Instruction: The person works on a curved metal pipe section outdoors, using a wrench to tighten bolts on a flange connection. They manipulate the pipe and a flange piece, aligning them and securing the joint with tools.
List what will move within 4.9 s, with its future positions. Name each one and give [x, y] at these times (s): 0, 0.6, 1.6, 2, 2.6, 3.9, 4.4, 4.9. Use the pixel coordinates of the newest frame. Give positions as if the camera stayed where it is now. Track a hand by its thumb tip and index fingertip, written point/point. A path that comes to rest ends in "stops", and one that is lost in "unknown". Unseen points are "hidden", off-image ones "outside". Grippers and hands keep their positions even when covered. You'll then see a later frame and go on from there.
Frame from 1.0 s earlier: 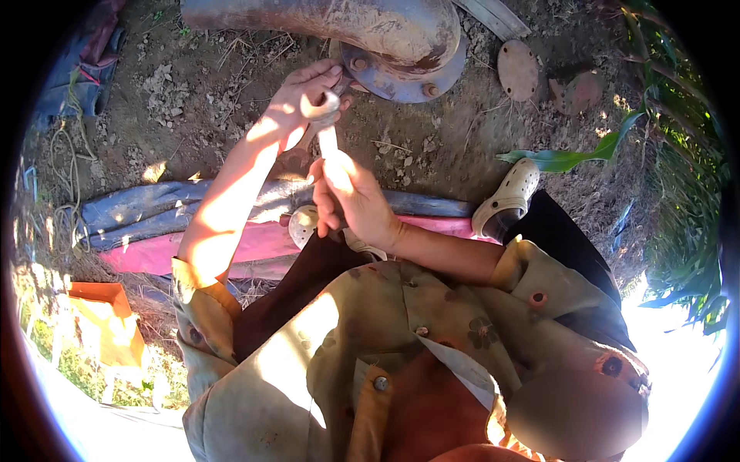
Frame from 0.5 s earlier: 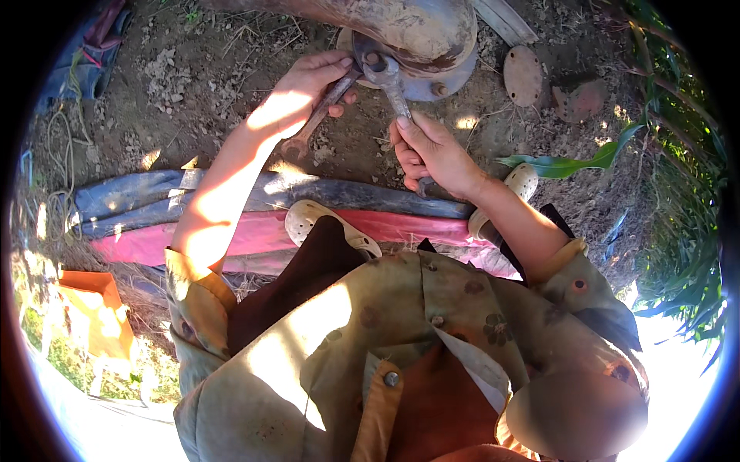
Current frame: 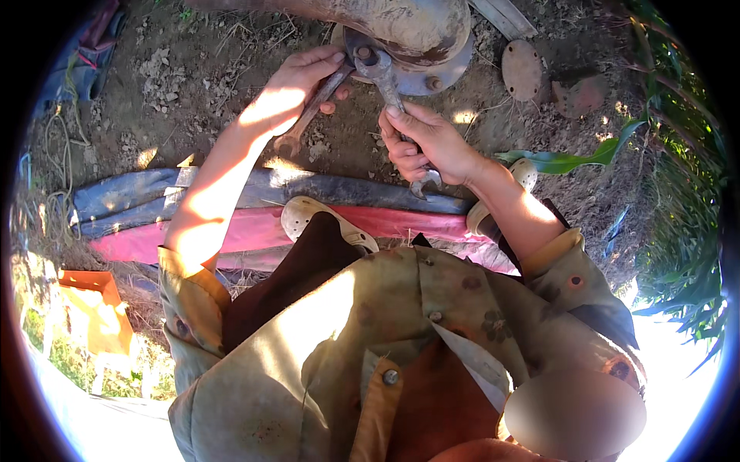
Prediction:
shiny silver open-end wrench: [400, 118] [398, 114] [372, 126] [370, 132] [554, 71] [484, 59] [513, 15] [488, 35]
dark rusty open-end wrench: [317, 102] [319, 106] [330, 112] [333, 165] [448, 133] [471, 69] [477, 68] [473, 73]
left hand: [341, 56]/[355, 57] [343, 64]/[361, 63] [348, 72]/[365, 70] [340, 130]/[350, 128] [453, 100]/[454, 91] [434, 39]/[439, 26] [433, 43]/[444, 24] [438, 44]/[443, 32]
right hand: [392, 106]/[388, 135] [393, 107]/[395, 137] [367, 116]/[365, 144] [368, 125]/[357, 148] [552, 73]/[544, 82] [483, 56]/[488, 63] [513, 23]/[516, 17] [484, 37]/[490, 43]

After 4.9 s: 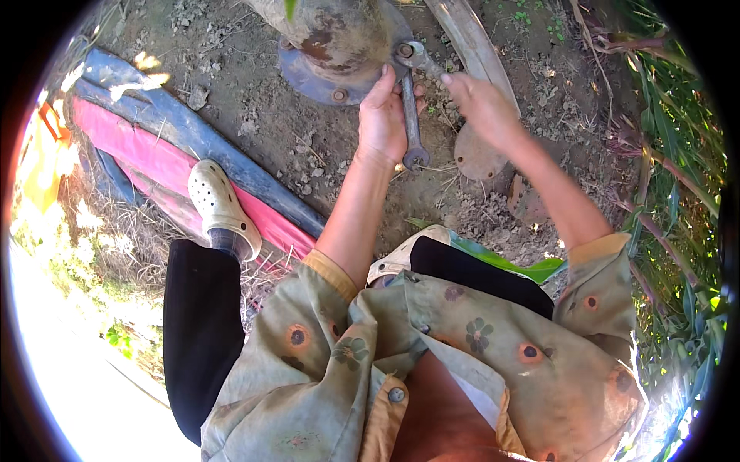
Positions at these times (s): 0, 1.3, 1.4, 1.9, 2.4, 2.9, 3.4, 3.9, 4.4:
shiny silver open-end wrench: [449, 83] [410, 111] [411, 113] [471, 56] [448, 21] [437, 98] [482, 52] [453, 50] [444, 79]
right hand: [439, 81]/[451, 94] [399, 113]/[402, 122] [401, 113]/[403, 123] [461, 63]/[480, 61] [440, 32]/[466, 20] [436, 98]/[446, 107] [468, 59]/[483, 51] [442, 56]/[462, 46] [437, 76]/[458, 90]

